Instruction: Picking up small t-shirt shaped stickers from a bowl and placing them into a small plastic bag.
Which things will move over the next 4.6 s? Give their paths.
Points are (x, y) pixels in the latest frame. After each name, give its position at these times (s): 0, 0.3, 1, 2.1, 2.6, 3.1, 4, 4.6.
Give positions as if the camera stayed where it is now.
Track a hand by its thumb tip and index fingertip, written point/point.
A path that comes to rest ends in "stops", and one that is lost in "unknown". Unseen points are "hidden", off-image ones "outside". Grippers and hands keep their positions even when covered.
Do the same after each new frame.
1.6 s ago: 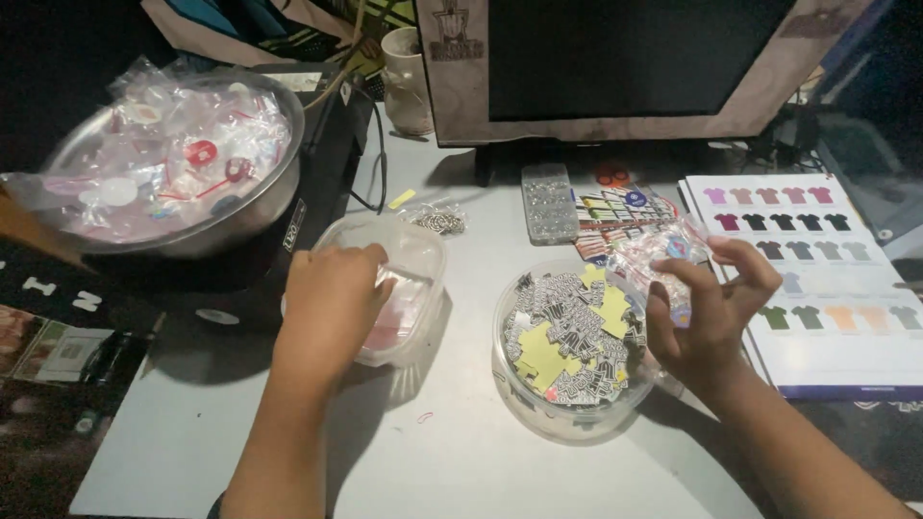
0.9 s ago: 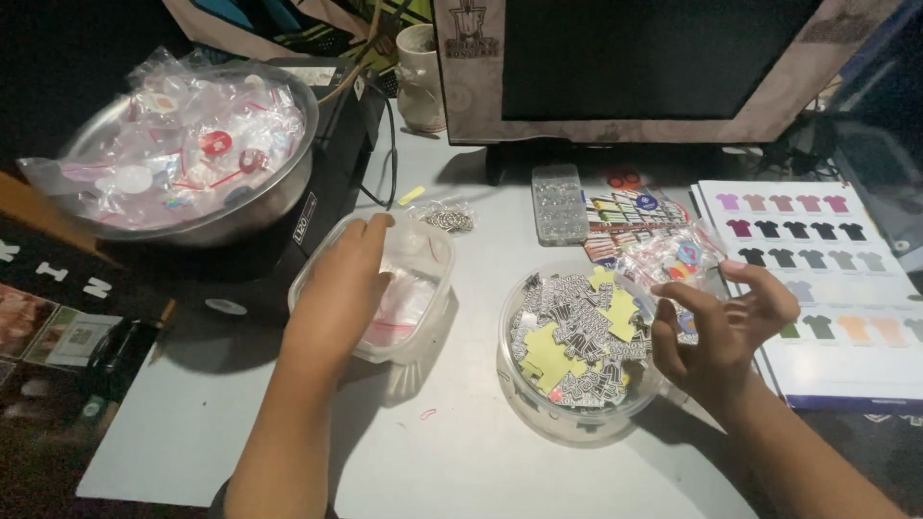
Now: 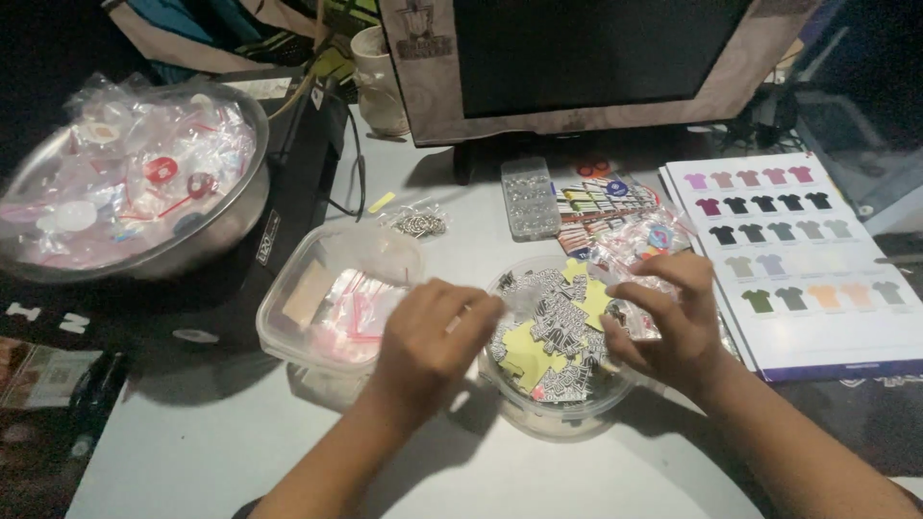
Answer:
small clear zip bag with red seal: (476, 310) (556, 337) (555, 299) (526, 330) (546, 339) (545, 354) (549, 339) (552, 325)
left hand: (497, 303)/(500, 304) (555, 354)/(541, 333) (528, 319)/(526, 327) (535, 328)/(499, 282) (547, 349)/(539, 302) (541, 349)/(527, 308) (555, 362)/(540, 317) (555, 344)/(543, 301)
right hand: (605, 314)/(616, 291) (572, 341)/(569, 326) (624, 278)/(623, 262) (559, 347)/(559, 328) (558, 342)/(553, 352) (549, 356)/(552, 356) (568, 342)/(572, 340) (567, 334)/(557, 332)

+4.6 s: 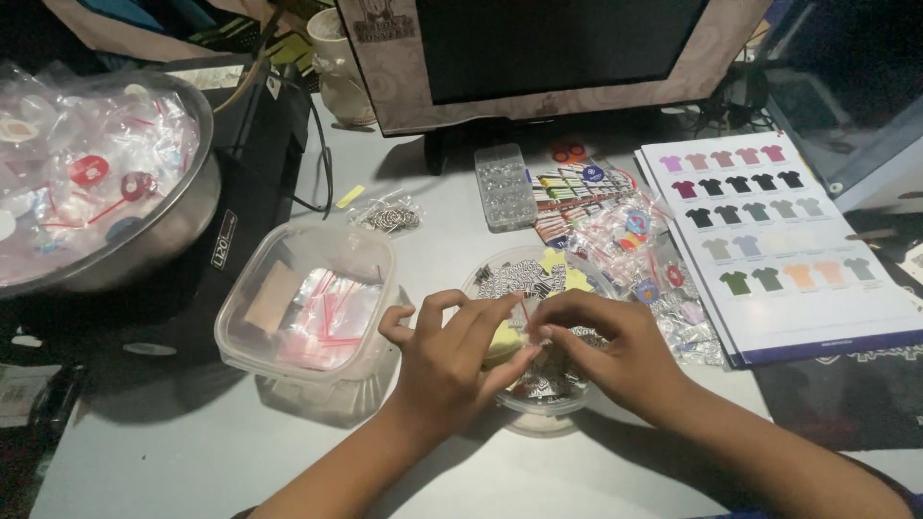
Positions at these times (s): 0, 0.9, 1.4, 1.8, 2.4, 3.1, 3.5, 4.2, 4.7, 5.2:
small clear zip bag with red seal: (528, 323) (525, 327) (521, 323) (524, 319) (528, 314) (536, 292) (528, 308) (518, 315) (504, 314) (497, 314)
black-and-white t-shirt sticker: hidden hidden hidden hidden hidden hidden hidden hidden (554, 313) (562, 290)
left hand: (532, 343)/(517, 298) (533, 349)/(518, 300) (520, 341)/(506, 313) (523, 337)/(510, 311) (524, 331)/(516, 304) (492, 305)/(502, 317) (540, 345)/(509, 280) (537, 348)/(514, 301) (524, 340)/(510, 297) (518, 339)/(508, 295)
right hand: (544, 331)/(534, 330) (529, 350)/(515, 343) (560, 292)/(549, 293) (536, 337)/(541, 314) (544, 317)/(537, 318) (557, 300)/(564, 300) (541, 327)/(541, 314) (553, 320)/(528, 319) (542, 337)/(551, 309) (556, 311)/(567, 291)

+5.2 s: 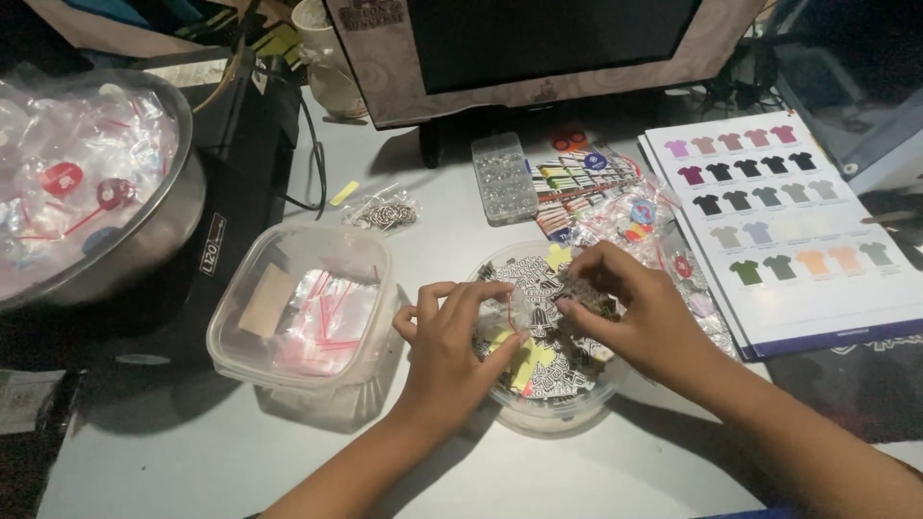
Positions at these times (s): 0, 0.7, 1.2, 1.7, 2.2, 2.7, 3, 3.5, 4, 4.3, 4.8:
small clear zip bag with red seal: (499, 314) (508, 318) (512, 321) (530, 333) (538, 341) (548, 343) (546, 341) (548, 344) (548, 345) (545, 341) (533, 315)
black-and-white t-shirt sticker: (567, 288) (544, 309) (544, 311) (544, 331) hidden hidden hidden hidden hidden hidden hidden
left hand: (521, 339)/(510, 295) (520, 331)/(510, 298) (526, 338)/(512, 300) (535, 342)/(528, 309) (540, 342)/(543, 318) (546, 350)/(550, 327) (551, 342)/(547, 318) (554, 354)/(548, 327) (553, 353)/(548, 323) (580, 389)/(526, 307) (512, 323)/(509, 327)
right hand: (560, 310)/(572, 289) (555, 320)/(551, 309) (548, 315)/(550, 328) (541, 336)/(545, 338) (546, 344)/(546, 335) (545, 349)/(553, 343) (546, 344)/(531, 324) (547, 350)/(539, 336) (548, 342)/(549, 348) (543, 339)/(540, 339) (551, 317)/(540, 303)

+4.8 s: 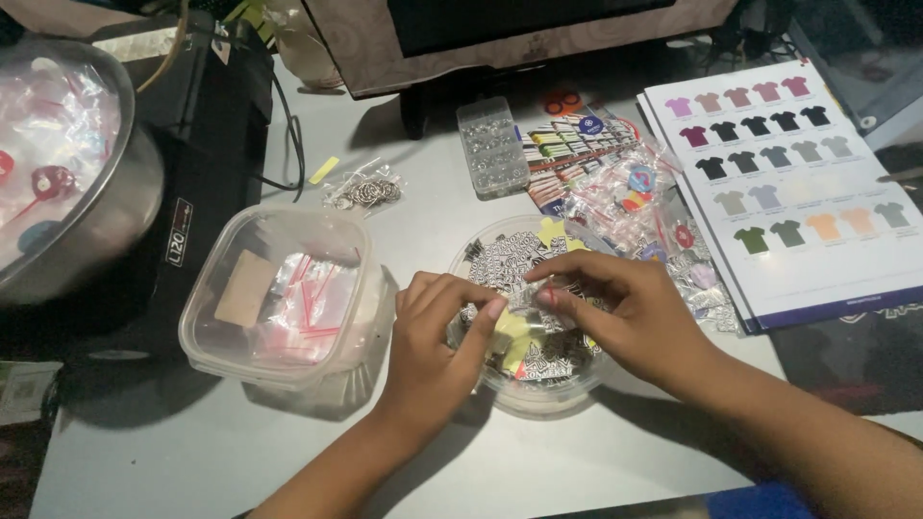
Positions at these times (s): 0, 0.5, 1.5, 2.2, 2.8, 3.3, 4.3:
small clear zip bag with red seal: (522, 297) (529, 318) (529, 330) (531, 328) (532, 315) (505, 294) (497, 299)
left hand: (499, 307)/(496, 310) (528, 327)/(523, 316) (527, 328)/(522, 328) (527, 327)/(523, 325) (543, 348)/(517, 278) (524, 327)/(503, 273) (522, 330)/(502, 278)
right hand: (542, 299)/(530, 283) (535, 319)/(541, 307) (525, 340)/(545, 335) (530, 339)/(522, 328) (547, 317)/(544, 315) (537, 310)/(529, 270) (541, 304)/(534, 255)

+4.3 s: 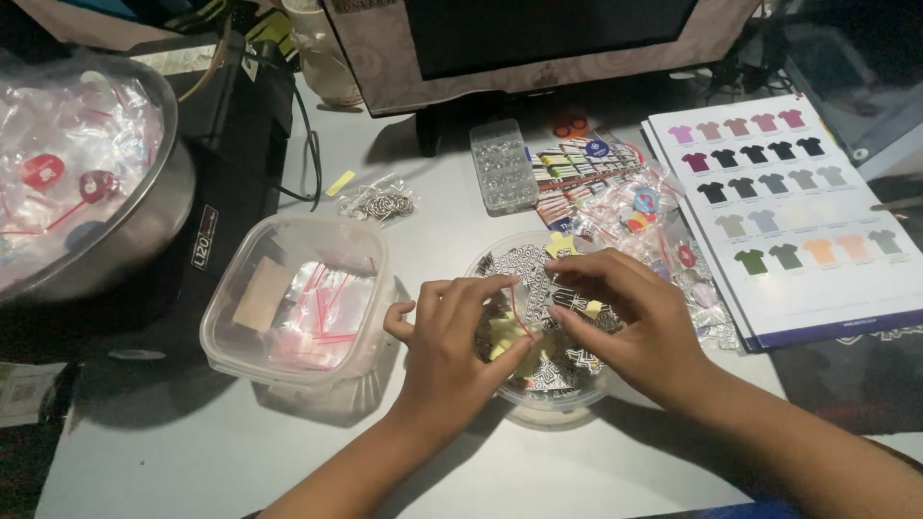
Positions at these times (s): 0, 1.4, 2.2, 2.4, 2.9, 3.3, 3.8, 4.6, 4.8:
small clear zip bag with red seal: (509, 308) (523, 316) (543, 332) (546, 335) (546, 338) (552, 347) (547, 346) (535, 321) (539, 326)
black-and-white t-shirt sticker: (558, 294) (535, 311) hidden hidden hidden hidden hidden hidden hidden
left hand: (532, 340)/(514, 289) (533, 338)/(514, 293) (547, 351)/(538, 306) (550, 356)/(534, 309) (552, 358)/(542, 306) (558, 365)/(551, 312) (522, 370)/(545, 313) (514, 323)/(506, 275) (520, 328)/(514, 312)
right hand: (552, 314)/(547, 267) (546, 322)/(534, 307) (544, 324)/(530, 301) (543, 325)/(539, 319) (543, 329)/(545, 319) (551, 341)/(544, 329) (546, 352)/(523, 327) (549, 323)/(583, 321) (543, 334)/(579, 327)

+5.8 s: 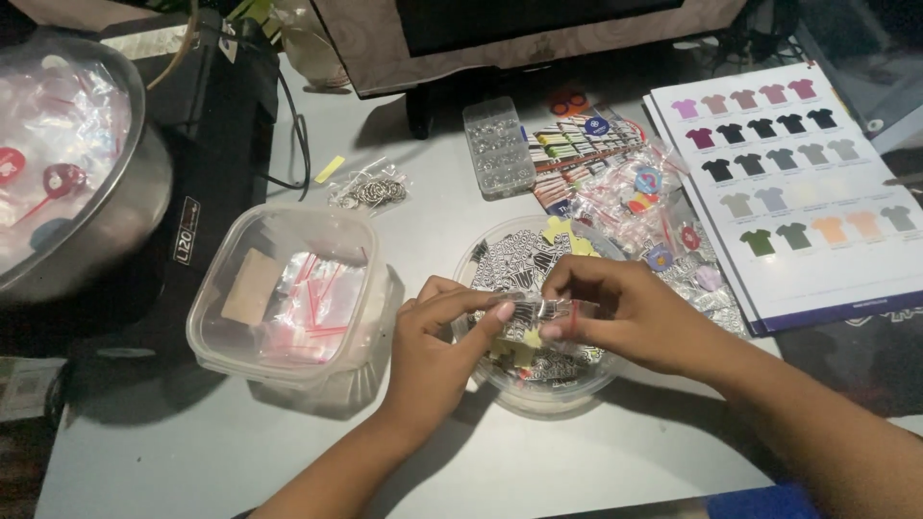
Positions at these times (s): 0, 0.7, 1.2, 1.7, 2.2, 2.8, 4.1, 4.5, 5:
small clear zip bag with red seal: (542, 313) (529, 305) (537, 298) (516, 303) (513, 303) (503, 300) (535, 322) (536, 325) (524, 313)
left hand: (507, 310)/(508, 295) (508, 300)/(510, 297) (560, 355)/(533, 279) (525, 333)/(513, 281) (528, 335)/(516, 278) (528, 323)/(507, 276) (556, 339)/(529, 299) (572, 361)/(530, 289) (518, 318)/(508, 285)
right hand: (541, 333)/(552, 314) (549, 317)/(544, 304) (544, 311)/(546, 281) (548, 298)/(542, 284) (546, 313)/(547, 290) (564, 295)/(581, 286) (536, 319)/(551, 331) (538, 337)/(555, 330) (542, 320)/(575, 312)

